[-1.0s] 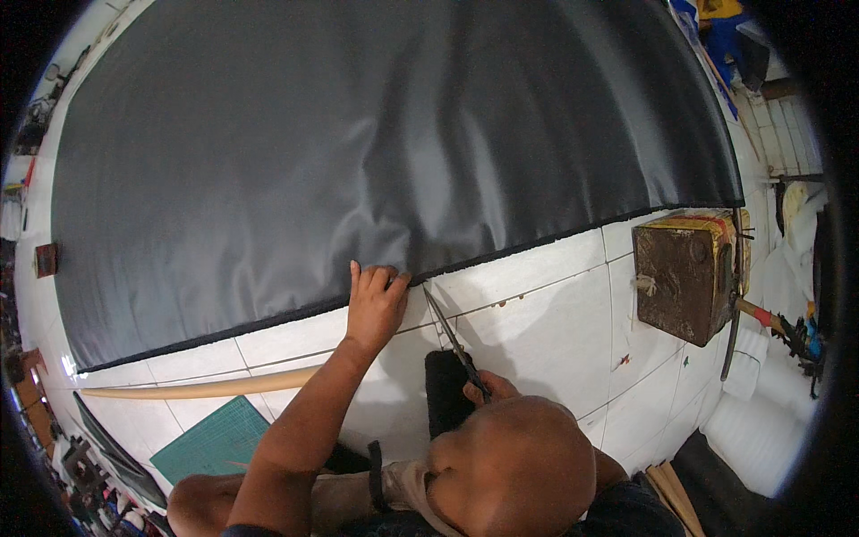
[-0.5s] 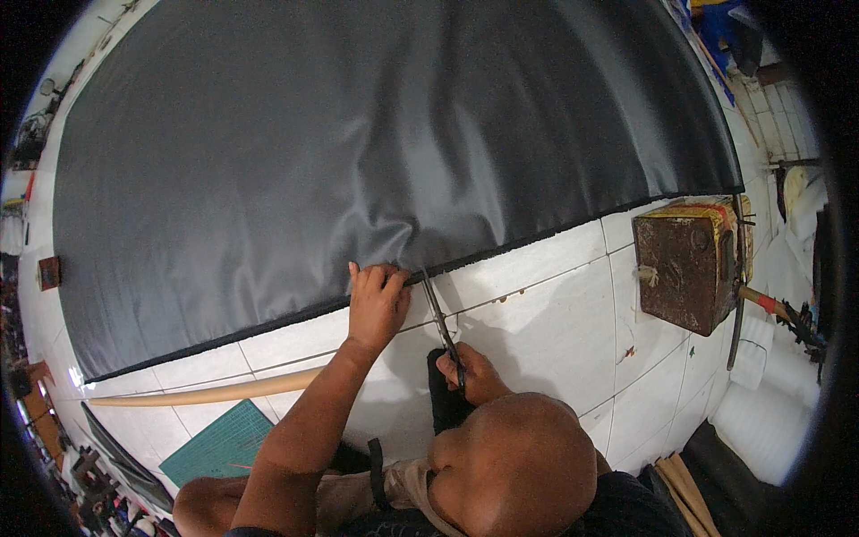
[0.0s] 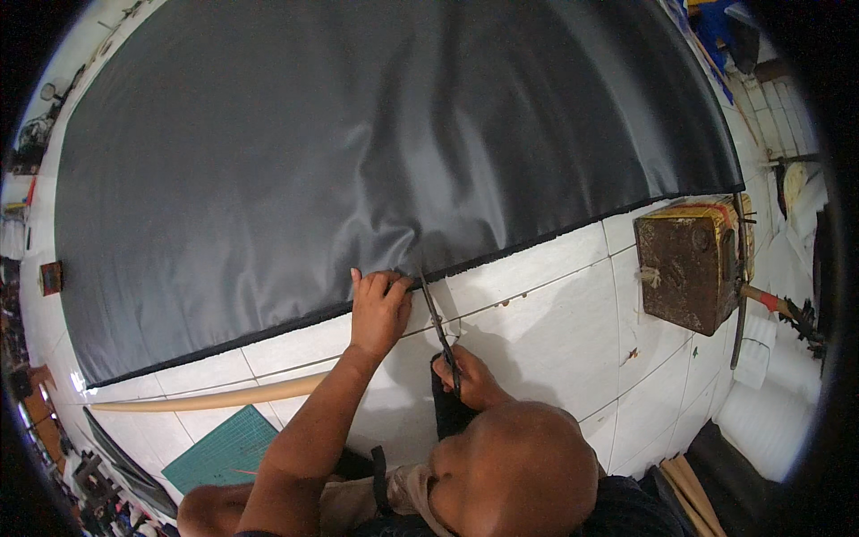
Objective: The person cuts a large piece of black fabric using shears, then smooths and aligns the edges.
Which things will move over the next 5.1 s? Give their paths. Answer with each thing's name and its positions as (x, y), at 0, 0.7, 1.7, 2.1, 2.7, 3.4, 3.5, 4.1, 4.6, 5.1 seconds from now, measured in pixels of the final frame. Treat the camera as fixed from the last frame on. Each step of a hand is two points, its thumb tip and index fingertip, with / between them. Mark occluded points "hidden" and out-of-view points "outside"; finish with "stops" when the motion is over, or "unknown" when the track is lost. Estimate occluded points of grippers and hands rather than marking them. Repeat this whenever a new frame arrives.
large black-handled shears: (442, 337) (442, 325) (429, 294) (428, 284) (411, 245) (458, 280) (460, 282) (419, 264) (407, 240) (400, 209)
large black fabric sheet: (383, 137) (377, 126) (359, 92) (359, 92) (359, 92) (359, 92) (367, 100) (368, 95) (349, 88) (349, 88)
left hand: (404, 299)/(409, 282) (406, 308)/(409, 282) (407, 319)/(408, 284) (410, 320)/(409, 286) (404, 319)/(406, 285) (406, 289)/(402, 284) (404, 286)/(399, 285) (378, 284)/(372, 283) (408, 319)/(403, 288) (412, 322)/(404, 286)
right hand: (436, 364)/(443, 371) (438, 362)/(448, 366) (419, 325)/(435, 333) (424, 319)/(440, 327) (404, 272)/(416, 286) (455, 314)/(464, 332) (458, 316)/(464, 333) (418, 289)/(427, 311) (395, 263)/(413, 284) (388, 226)/(402, 256)

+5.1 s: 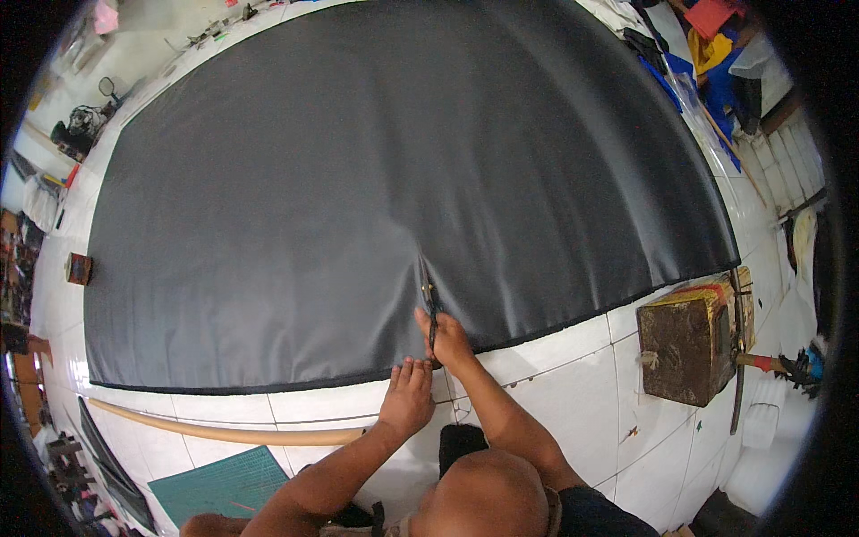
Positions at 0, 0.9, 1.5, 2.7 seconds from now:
large black-handled shears: (429, 297) (412, 215) (392, 158) (384, 129)
left hand: (429, 394)/(425, 363) (445, 397)/(448, 363) (443, 400)/(446, 363) (378, 177)/(361, 155)
right hand: (418, 310)/(427, 337) (403, 227)/(414, 255) (380, 162)/(391, 187) (372, 129)/(378, 152)

